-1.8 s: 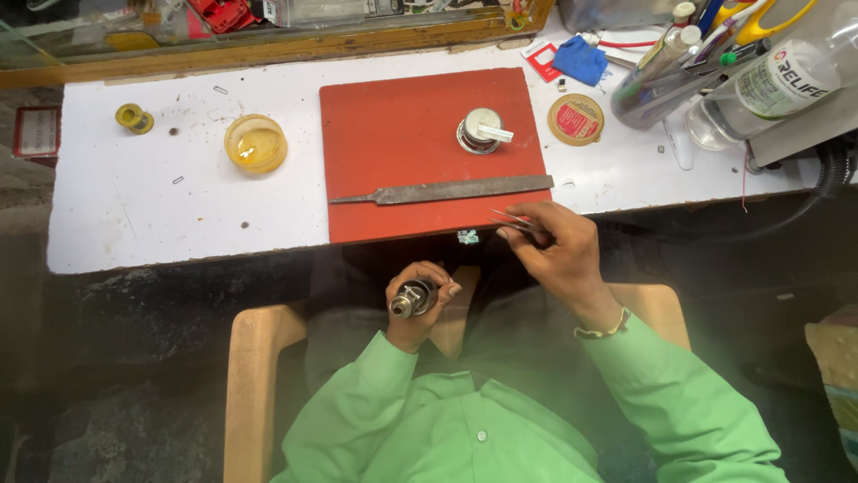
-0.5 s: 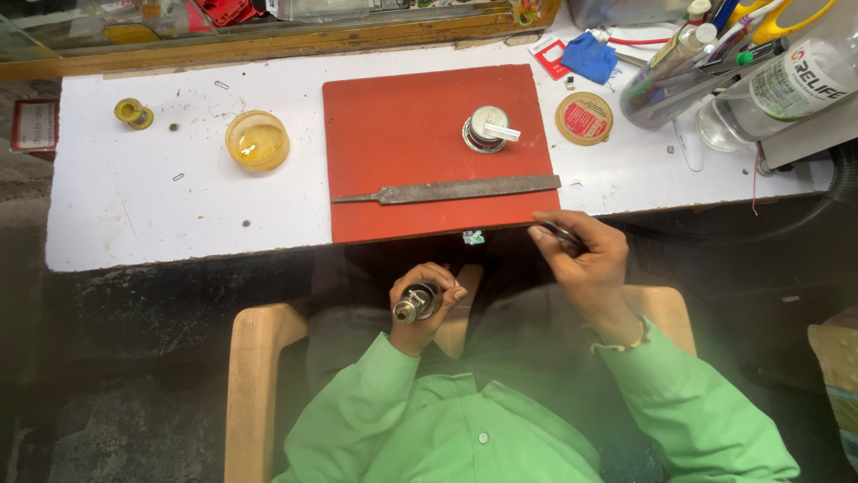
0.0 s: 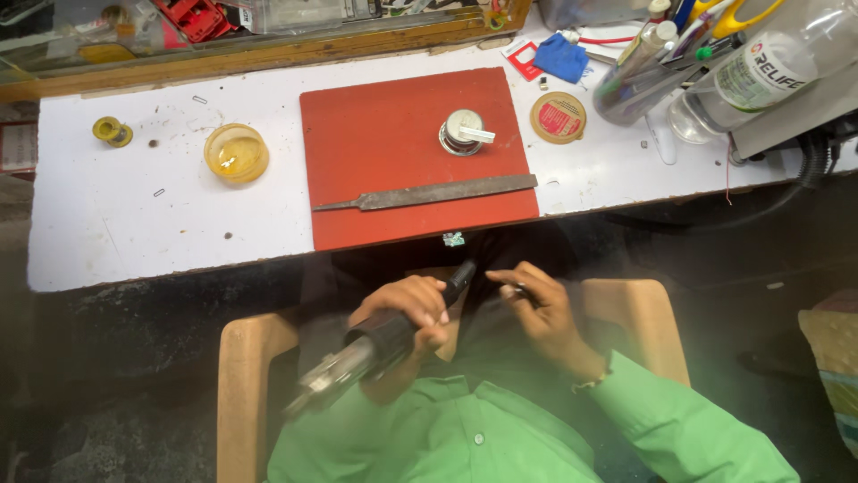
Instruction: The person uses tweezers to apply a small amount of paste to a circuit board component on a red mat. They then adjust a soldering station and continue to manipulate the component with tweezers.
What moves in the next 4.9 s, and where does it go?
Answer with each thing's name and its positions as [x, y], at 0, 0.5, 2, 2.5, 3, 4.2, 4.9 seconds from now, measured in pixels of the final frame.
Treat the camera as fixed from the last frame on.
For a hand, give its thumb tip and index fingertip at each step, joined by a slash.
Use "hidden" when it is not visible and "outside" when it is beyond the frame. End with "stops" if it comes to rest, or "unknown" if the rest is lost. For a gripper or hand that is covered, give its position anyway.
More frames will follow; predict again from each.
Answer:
hot air gun with black handle: [371, 349] [279, 441] hidden hidden hidden hidden hidden
metal tweezers: [520, 291] [506, 336] hidden hidden hidden hidden hidden
left hand: [446, 334]/[426, 324] [364, 482]/[358, 437] [425, 336]/[434, 294] [464, 329]/[472, 314] [466, 326]/[472, 315] [441, 317]/[445, 311] [407, 299]/[403, 292]
right hand: [502, 294]/[492, 277] [469, 339]/[474, 306] unknown

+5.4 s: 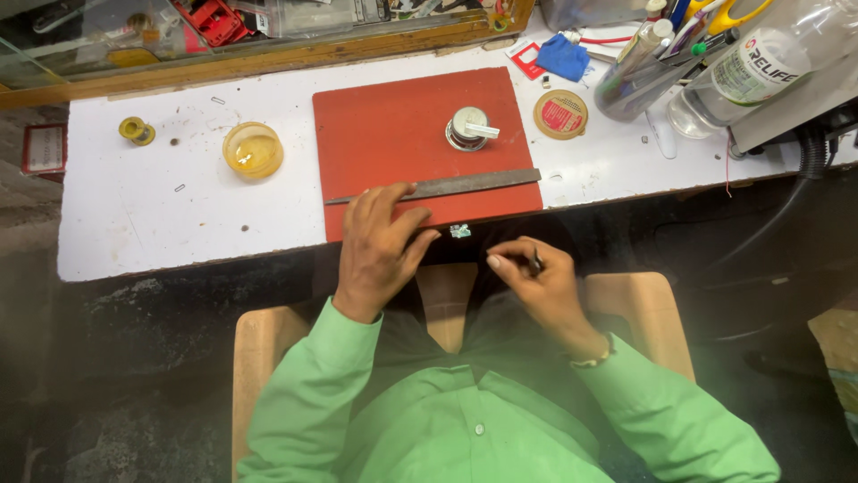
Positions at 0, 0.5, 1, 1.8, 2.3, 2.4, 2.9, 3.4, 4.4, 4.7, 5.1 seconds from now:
metal tweezers: [532, 262] [515, 234] [510, 231] [511, 228] [513, 232] [499, 220] [514, 257] [451, 214] [524, 153] [587, 123] [577, 132]
small green circuit board: [460, 231] [459, 230] [455, 224] [454, 217] [455, 225] [444, 201] [444, 201] [450, 198] [410, 158] stops
left hand: [433, 235]/[422, 214] [434, 214]/[426, 203] [433, 189]/[424, 190] [432, 165]/[420, 176] [432, 177]/[422, 183] [434, 182]/[423, 186] [432, 168]/[420, 174] [434, 160]/[422, 167] [433, 241]/[427, 221] [419, 289]/[415, 276] [392, 302]/[389, 294]
right hand: [493, 259]/[493, 253] [475, 243]/[469, 238] [471, 236]/[467, 238] [472, 232]/[466, 234] [470, 234]/[467, 239] [470, 227]/[467, 238] [481, 249]/[498, 239] [444, 210]/[475, 188] [489, 150]/[509, 134] [592, 139]/[588, 121] [575, 145]/[574, 122]

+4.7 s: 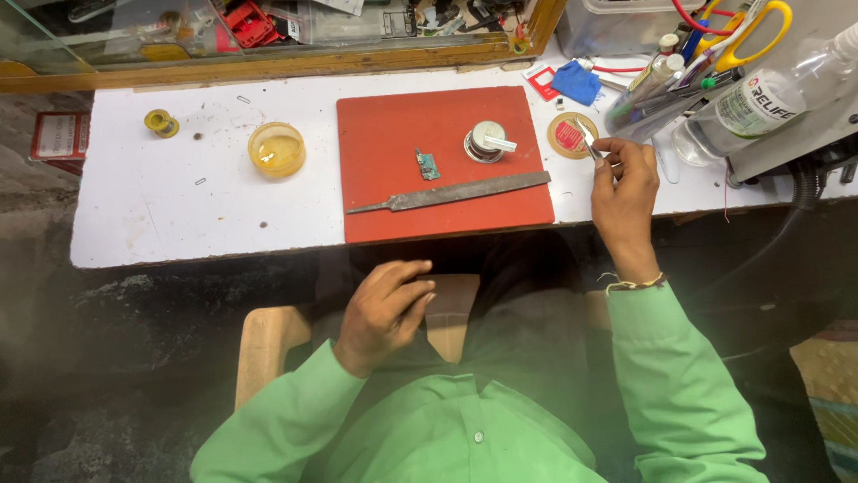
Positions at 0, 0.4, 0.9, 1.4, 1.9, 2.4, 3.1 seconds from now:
metal tweezers: [594, 146] [584, 154] [575, 147] [586, 168] stops
left hand: [429, 295]/[427, 282] [401, 307]/[399, 299] [404, 322]/[401, 313] [441, 407]/[433, 379] [405, 361]/[397, 339] [403, 364]/[397, 339] [300, 404]/[254, 366]
right hand: [600, 162]/[597, 145] [585, 166]/[585, 144] [586, 176]/[589, 164] [472, 379]/[476, 359] [481, 330]/[467, 307] [479, 326]/[468, 309] [634, 369]/[671, 332]

